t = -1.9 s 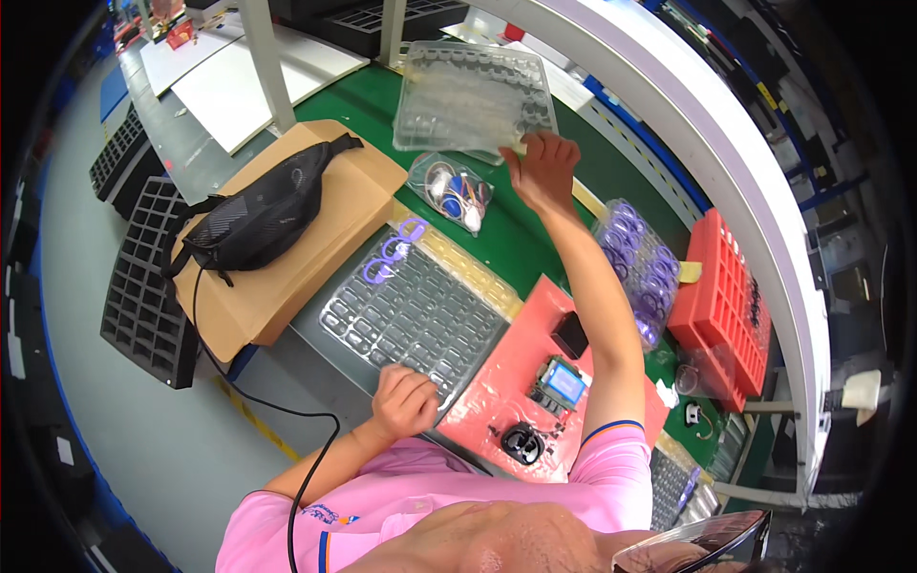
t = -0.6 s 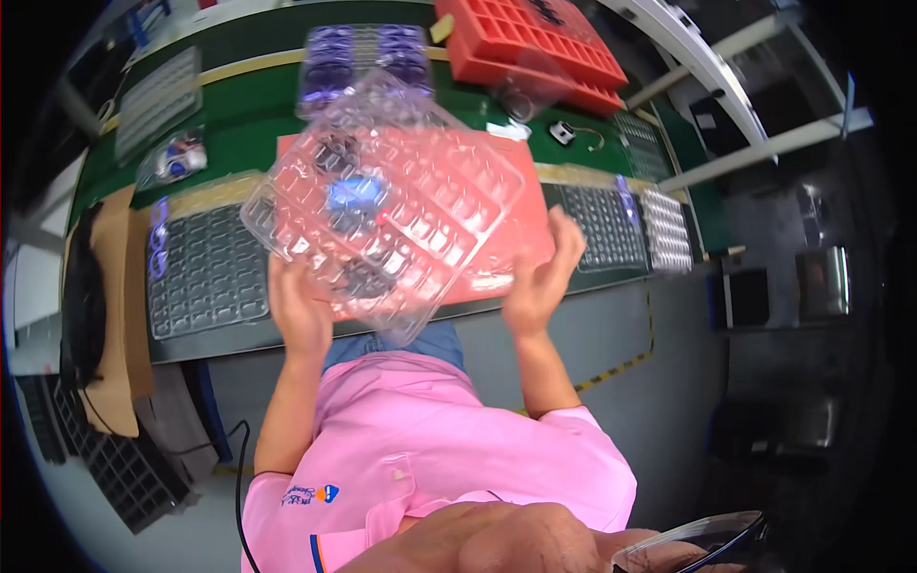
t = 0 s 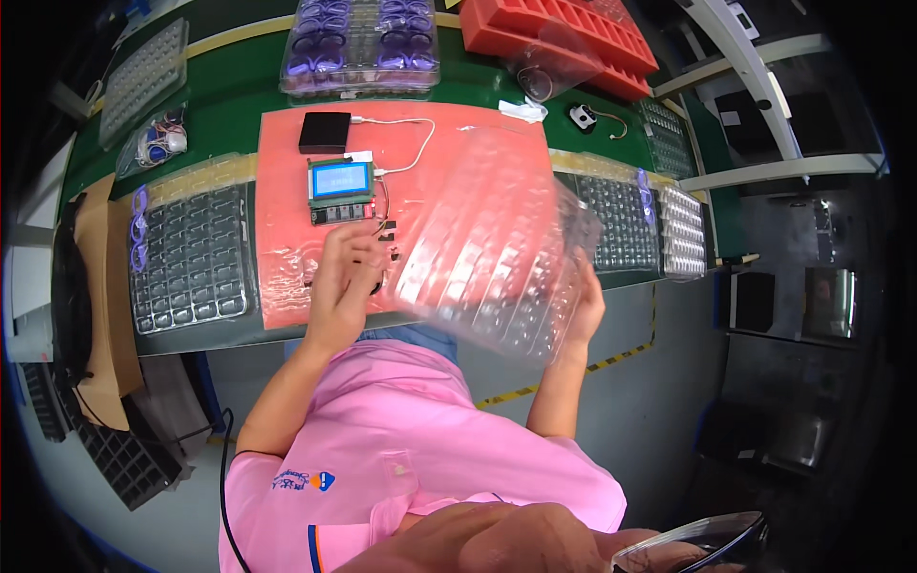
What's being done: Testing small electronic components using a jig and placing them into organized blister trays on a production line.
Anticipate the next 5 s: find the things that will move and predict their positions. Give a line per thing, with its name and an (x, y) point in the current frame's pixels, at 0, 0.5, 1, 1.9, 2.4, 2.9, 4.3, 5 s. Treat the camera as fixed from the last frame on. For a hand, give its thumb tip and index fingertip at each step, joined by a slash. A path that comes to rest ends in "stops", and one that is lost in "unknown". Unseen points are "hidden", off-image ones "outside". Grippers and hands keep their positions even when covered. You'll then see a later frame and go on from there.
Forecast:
clear plastic blister tray: (494, 246) (524, 213) (509, 224) (504, 214) stops
purple ear-hook earbud: (139, 258) (139, 258) (139, 258) (139, 258) (140, 254) (134, 259) (316, 261) (346, 274)
purple ear-hook earbud: (649, 213) (649, 213) (649, 213) (649, 213) (649, 213) (649, 213) (516, 226) (375, 274)
left hand: (371, 259)/(372, 234) (388, 308)/(386, 296) (393, 336)/(404, 336) (258, 293)/(274, 292) (136, 266)/(131, 254) (126, 262)/(122, 256) (300, 262)/(298, 251) (331, 282)/(328, 262)
right hand: (588, 267)/(571, 246) (572, 269)/(572, 263) (541, 282)/(545, 285) (557, 284)/(551, 309) (533, 261)/(535, 265) (595, 242)/(589, 259) (528, 226)/(525, 217) (387, 278)/(383, 258)

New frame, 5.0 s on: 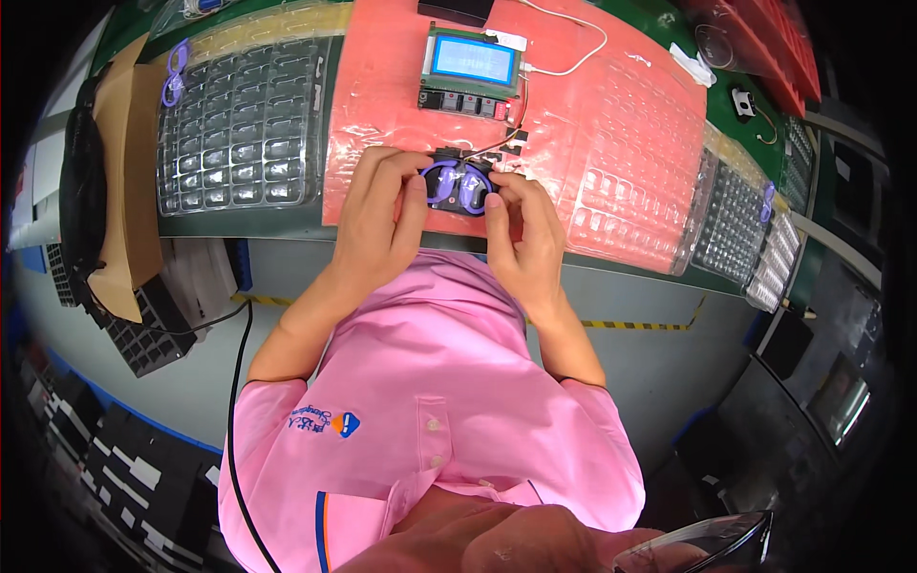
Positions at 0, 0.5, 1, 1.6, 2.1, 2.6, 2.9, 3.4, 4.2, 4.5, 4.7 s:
purple ear-hook earbud: (441, 183) hidden hidden (436, 191) (436, 196) (418, 191) (461, 140) (603, 76) (617, 84) stops
purple ear-hook earbud: (474, 188) (474, 194) (476, 188) (464, 193) (461, 191) (474, 189) (659, 115) (637, 101) (646, 103) stops
left hand: (417, 187)/(420, 162) (455, 207)/(447, 172) (461, 205)/(453, 174) (442, 209)/(438, 173) (441, 207)/(443, 175) (416, 200)/(417, 179) (443, 148)/(461, 117) (584, 77)/(604, 59) (567, 79)/(590, 60) (293, 56)/(296, 38) (197, 91)/(195, 78)
right hand: (489, 196)/(491, 172) (473, 217)/(491, 161) (475, 212)/(489, 159) (463, 222)/(478, 175) (454, 200)/(464, 174) (471, 194)/(485, 174) (634, 120)/(652, 105) (624, 109)/(629, 88) (646, 109)/(648, 92) (651, 105)/(655, 97) (664, 110)/(666, 104)

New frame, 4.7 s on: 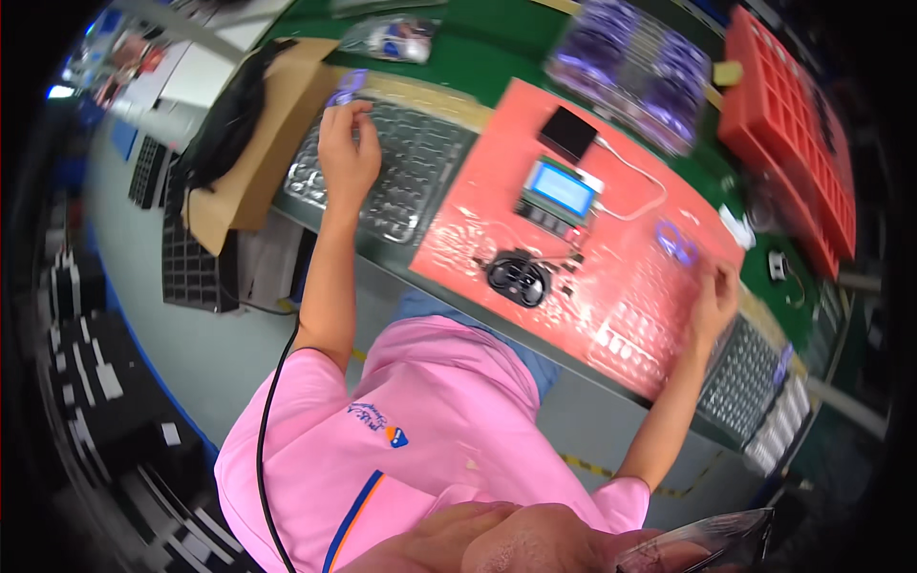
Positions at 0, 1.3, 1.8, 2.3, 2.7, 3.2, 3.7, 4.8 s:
purple ear-hook earbud: (341, 100) (428, 147) (448, 184) (578, 377) (597, 395) (593, 377) (578, 346) (511, 287)
left hand: (362, 116)/(365, 105) (407, 140)/(411, 123) (429, 180)/(438, 166) (579, 348)/(596, 354) (600, 378)/(613, 385) (591, 358)/(604, 361) (574, 337)/(591, 329) (501, 275)/(518, 266)
right hand: (705, 264)/(707, 259) (757, 293)/(753, 283) (806, 378)/(811, 369) (805, 355)/(809, 347) (749, 351)/(754, 333) (743, 355)/(749, 336) (747, 343)/(753, 323) (624, 236)/(624, 222)

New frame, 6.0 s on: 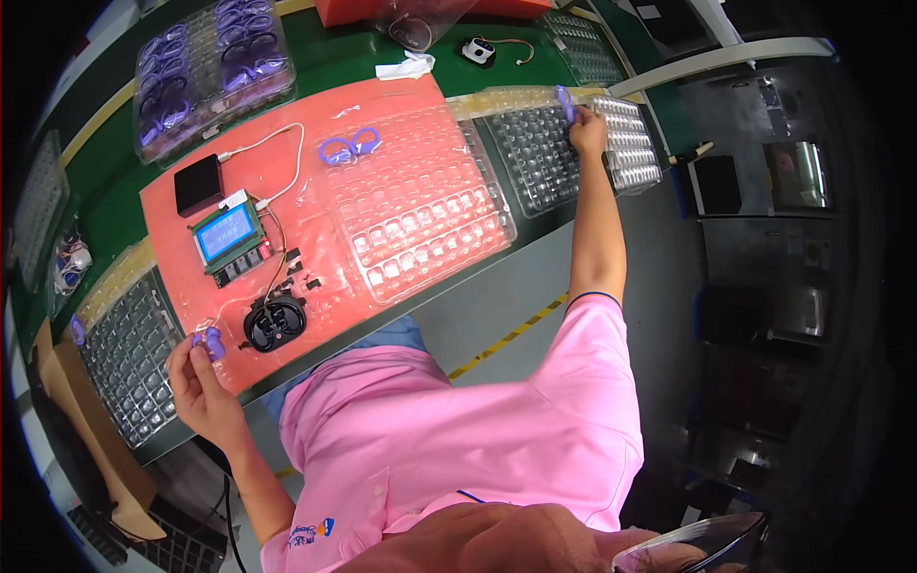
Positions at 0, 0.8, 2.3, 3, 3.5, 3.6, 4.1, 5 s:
purple ear-hook earbud: (209, 342) (242, 334) (277, 326) (277, 329) (279, 330) (278, 331) (272, 330) (324, 197)
purple ear-hook earbud: (569, 113) (319, 253) (279, 318) (281, 319) (285, 322) (284, 322) (283, 320) (375, 173)
left hand: (192, 352)/(191, 337) (227, 337)/(225, 323) (283, 335)/(267, 316) (286, 335)/(269, 315) (291, 338)/(274, 318) (289, 336)/(273, 319) (282, 333)/(268, 315) (322, 213)/(321, 186)
right hand: (576, 111)/(579, 107) (368, 227)/(358, 214) (302, 320)/(288, 301) (301, 324)/(288, 306) (293, 328)/(288, 308) (291, 328)/(288, 307) (290, 321)/(284, 303) (389, 182)/(376, 161)

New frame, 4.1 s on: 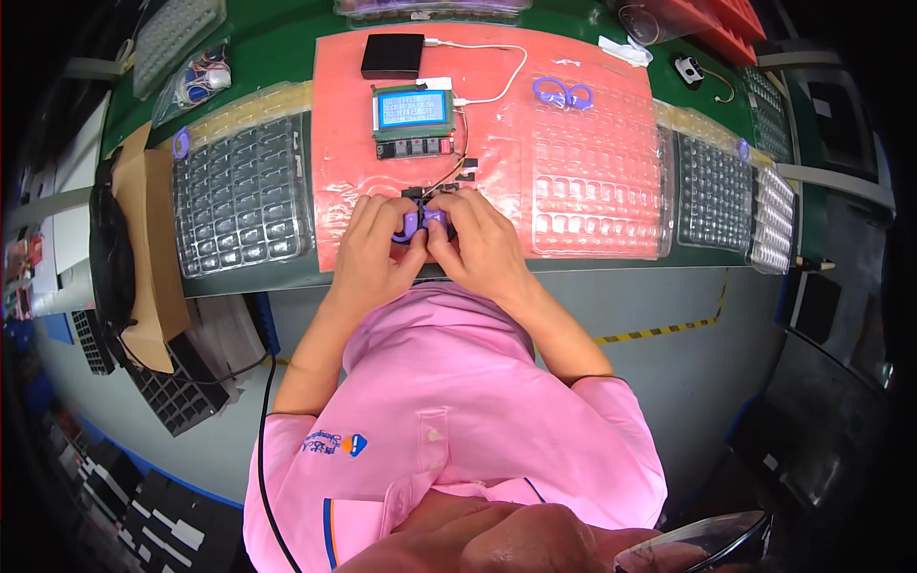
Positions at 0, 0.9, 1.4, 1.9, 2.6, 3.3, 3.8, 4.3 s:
purple ear-hook earbud: (408, 225) (522, 126) (544, 126) (543, 130) (551, 129) stops
purple ear-hook earbud: (434, 219) (571, 129) (571, 130) (570, 132) (573, 130) (570, 121) (574, 127) (578, 130)
left hand: (414, 233)/(411, 209) (512, 139)/(523, 115) (538, 138)/(553, 120) (535, 143)/(553, 122) (536, 136)/(554, 120) (534, 130)/(565, 111) (497, 120)/(524, 101) (212, 163)/(211, 151)
right hand: (431, 225)/(435, 205) (577, 145)/(575, 120) (581, 141)/(574, 121) (582, 139)/(577, 120) (585, 136)/(586, 119) (572, 151)/(565, 132) (572, 152)/(569, 135) (604, 144)/(608, 141)

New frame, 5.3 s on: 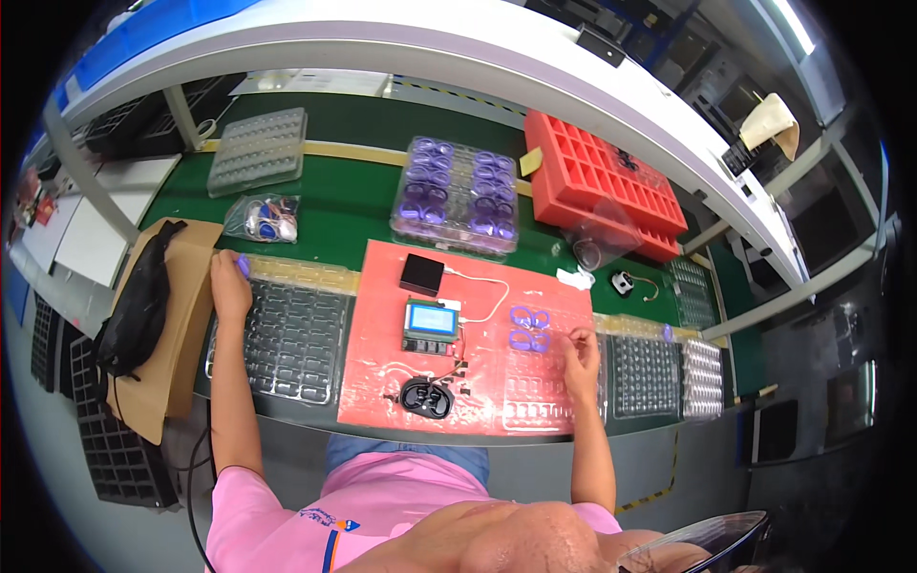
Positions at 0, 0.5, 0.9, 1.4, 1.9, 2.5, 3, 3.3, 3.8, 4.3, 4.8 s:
purple ear-hook earbud: (242, 266) (287, 275) (364, 365) (368, 382) (370, 380) (396, 386) (416, 394) (417, 398) (417, 389) (413, 406) (416, 398)
purple ear-hook earbud: (666, 332) (666, 332) (666, 332) (666, 332) (670, 329) (463, 393) (434, 396) stops
left hand: (232, 264)/(232, 256) (273, 280)/(273, 275) (347, 365)/(347, 355) (347, 380)/(345, 368) (349, 380)/(349, 369) (380, 380)/(382, 372) (403, 385)/(407, 376) (408, 391)/(411, 381) (412, 398)/(411, 381) (411, 415)/(411, 394) (412, 411)/(415, 386)
right hand: (561, 339)/(568, 336) (561, 339)/(567, 337) (556, 340)/(558, 340) (669, 323)/(671, 317) (676, 329)/(678, 327) (473, 390)/(473, 381) (445, 394)/(445, 384) (446, 398)/(447, 388) (435, 400)/(438, 387) (429, 412)/(433, 395) (429, 409)/(433, 391)

